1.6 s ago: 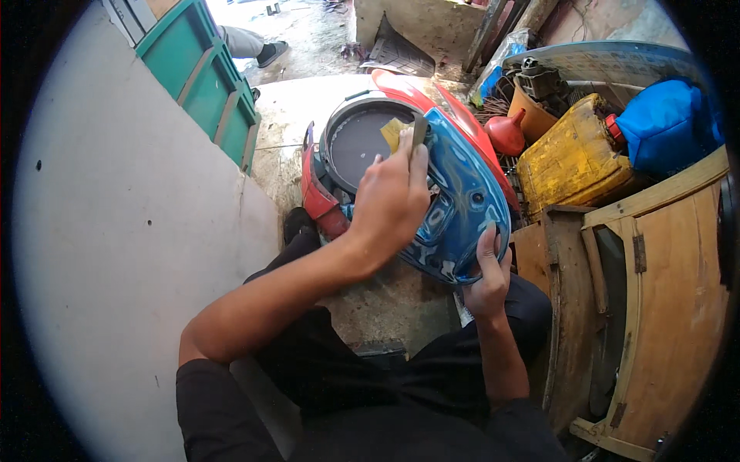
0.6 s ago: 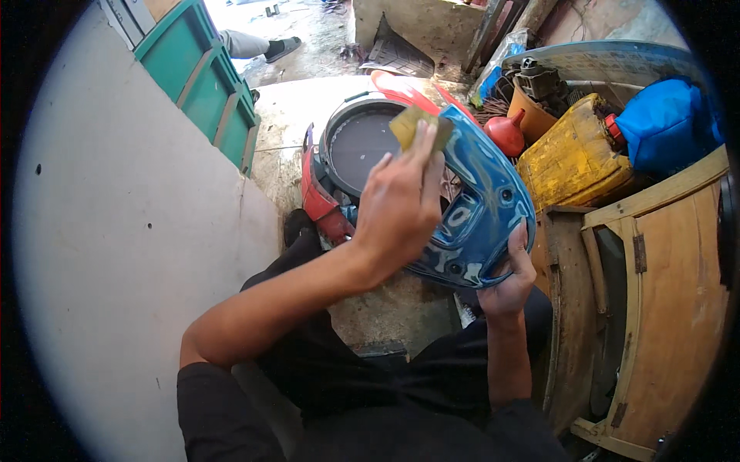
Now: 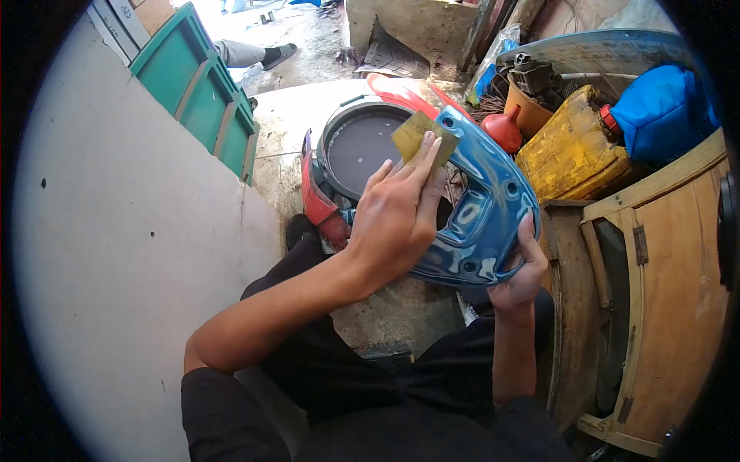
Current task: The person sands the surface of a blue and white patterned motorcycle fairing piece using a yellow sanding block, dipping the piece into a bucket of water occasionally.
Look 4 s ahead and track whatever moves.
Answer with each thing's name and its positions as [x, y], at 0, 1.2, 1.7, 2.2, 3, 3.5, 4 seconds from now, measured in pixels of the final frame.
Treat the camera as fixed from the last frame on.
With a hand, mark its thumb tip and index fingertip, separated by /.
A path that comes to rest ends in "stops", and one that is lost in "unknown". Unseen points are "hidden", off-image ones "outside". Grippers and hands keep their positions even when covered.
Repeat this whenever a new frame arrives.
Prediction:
blue and white patterned motorcycle fairing: [479, 210] [478, 212] [467, 214] [463, 213] [477, 214] stops
yellow sandpaper sheet: [424, 140] [425, 140] [405, 130] [402, 126] [423, 148] stops
left hand: [441, 178]/[433, 140] [444, 178]/[434, 139] [423, 158]/[413, 130] [429, 159]/[416, 132] [442, 177]/[425, 144] [441, 175]/[429, 140] [455, 184]/[441, 141]

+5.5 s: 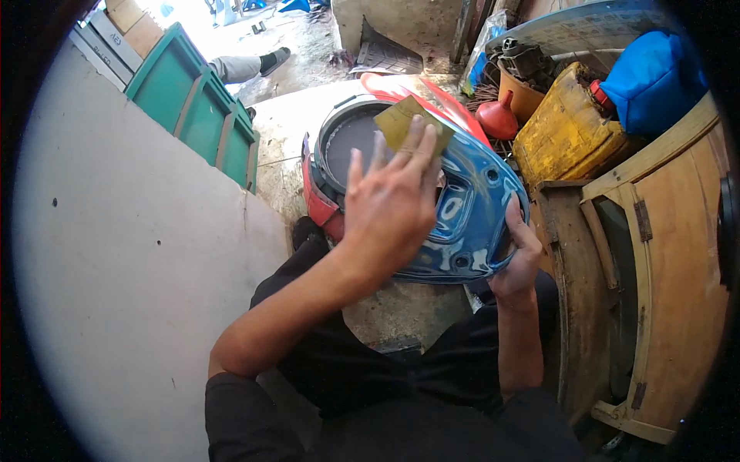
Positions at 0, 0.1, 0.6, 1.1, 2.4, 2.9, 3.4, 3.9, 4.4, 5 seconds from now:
blue and white patterned motorcycle fairing: [462, 204] [465, 206] [458, 193] [454, 198] [457, 213] [461, 216] [464, 215] [462, 206] [440, 216] [447, 217]
yellow sandpaper sheet: [413, 127] [455, 166] [446, 140] [474, 170] [469, 181] [464, 179] [471, 180] [456, 159] [428, 155] [462, 200]
left hand: [431, 170]/[424, 126] [453, 206]/[457, 160] [461, 187]/[462, 142] [480, 216]/[483, 162] [492, 246]/[486, 171] [494, 251]/[482, 167] [490, 243]/[490, 175] [473, 225]/[477, 167] [454, 212]/[454, 154] [464, 259]/[484, 211]
right hand: [516, 199]/[486, 178] [520, 199]/[493, 182] [514, 193]/[485, 179] [505, 191]/[487, 181] [519, 194]/[491, 227] [523, 194]/[494, 232] [529, 191]/[484, 206] [538, 190]/[483, 184] [516, 191]/[471, 209] [515, 185]/[471, 205]

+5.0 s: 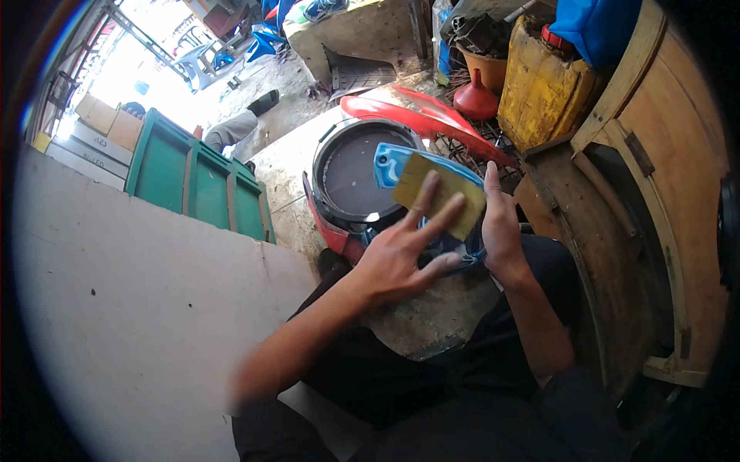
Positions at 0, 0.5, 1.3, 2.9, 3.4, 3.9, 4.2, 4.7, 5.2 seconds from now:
blue and white patterned motorcycle fairing: [436, 215] [442, 204] [445, 199] [443, 193] [439, 195] [437, 194] [438, 196] [438, 198] [447, 193]
yellow sandpaper sheet: [438, 196] [447, 191] [446, 182] [398, 128] [401, 129] [399, 127] [406, 133] [410, 146] [434, 160]
left hand: [457, 252]/[463, 200] [456, 236]/[460, 180] [458, 238]/[461, 185] [450, 196]/[432, 134] [445, 180]/[418, 129] [447, 191]/[432, 135] [449, 193]/[431, 137] [446, 199]/[430, 146] [468, 220]/[453, 155]
right hand: [493, 163]/[458, 196] [507, 167]/[471, 196] [501, 168]/[478, 211] [514, 168]/[491, 208] [509, 169]/[484, 203] [502, 176]/[477, 187] [509, 172]/[486, 217] [507, 174]/[478, 210] [515, 167]/[492, 209]

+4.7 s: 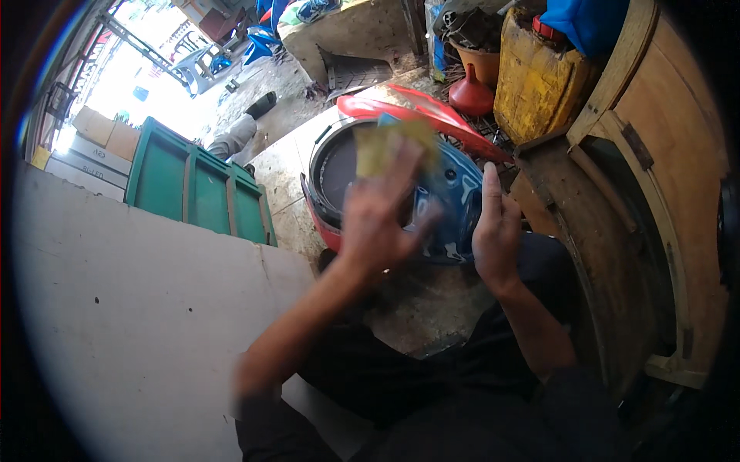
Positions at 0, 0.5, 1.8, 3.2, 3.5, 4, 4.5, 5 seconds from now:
yellow sandpaper sheet: [397, 149] [420, 162] [437, 183] [394, 158] [428, 195] [444, 209] [459, 212] [454, 205]
left hand: [434, 200]/[417, 148] [457, 221]/[439, 156] [411, 218]/[431, 172] [406, 200]/[411, 154] [422, 222]/[437, 180] [428, 220]/[441, 180] [449, 235]/[470, 199] [445, 227]/[455, 187]
right hand: [495, 172]/[468, 210] [503, 166]/[482, 209] [508, 159]/[465, 177] [486, 169]/[455, 208] [486, 170]/[460, 205] [492, 168]/[465, 198] [497, 170]/[466, 199] [492, 174]/[462, 195]

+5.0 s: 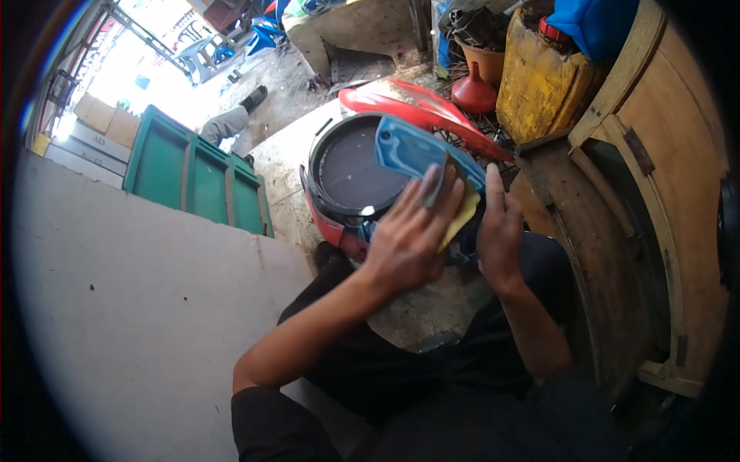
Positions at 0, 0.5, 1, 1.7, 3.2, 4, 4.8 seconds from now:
blue and white patterned motorcycle fairing: [435, 198] [431, 196] [433, 202] [436, 196] [444, 193] [448, 187] [440, 194]
yellow sandpaper sheet: [453, 201] [441, 178] [427, 170] [405, 147] [453, 188] [415, 152] [420, 155]
left hand: [444, 223]/[456, 183] [440, 207]/[456, 168] [425, 202]/[440, 161] [410, 184]/[408, 134] [445, 211]/[446, 161] [422, 179]/[415, 137] [422, 190]/[423, 141]
right hand: [493, 171]/[462, 191] [492, 170]/[467, 207] [493, 176]/[467, 204] [500, 172]/[471, 198] [498, 175]/[471, 183] [516, 167]/[479, 189] [499, 166]/[463, 182]

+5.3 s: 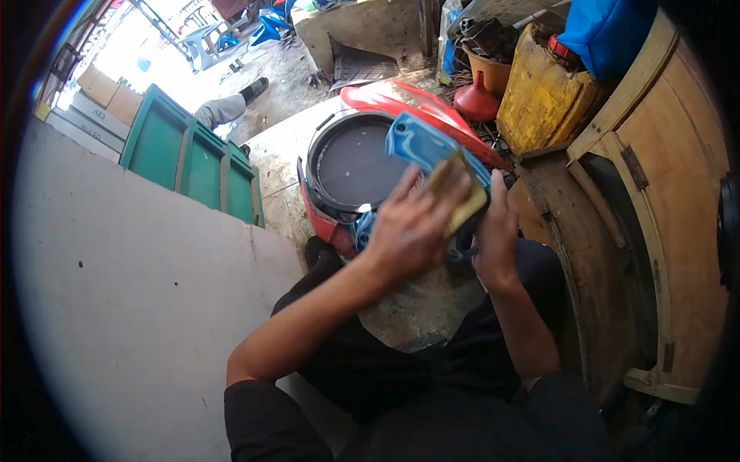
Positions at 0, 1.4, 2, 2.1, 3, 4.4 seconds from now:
blue and white patterned motorcycle fairing: [437, 193] [433, 195] [430, 204] [424, 201] [422, 202] [432, 203]
yellow sandpaper sheet: [457, 191] [381, 119] [394, 141] [376, 122] [378, 126] [393, 144]
left hand: [439, 210]/[455, 172] [410, 145]/[396, 121] [415, 159]/[397, 135] [398, 140]/[382, 126] [398, 140]/[385, 128] [412, 165]/[393, 138]
right hand: [507, 171]/[467, 188] [499, 172]/[468, 204] [481, 185]/[465, 218] [474, 183]/[460, 217] [467, 183]/[456, 215] [488, 185]/[476, 224]

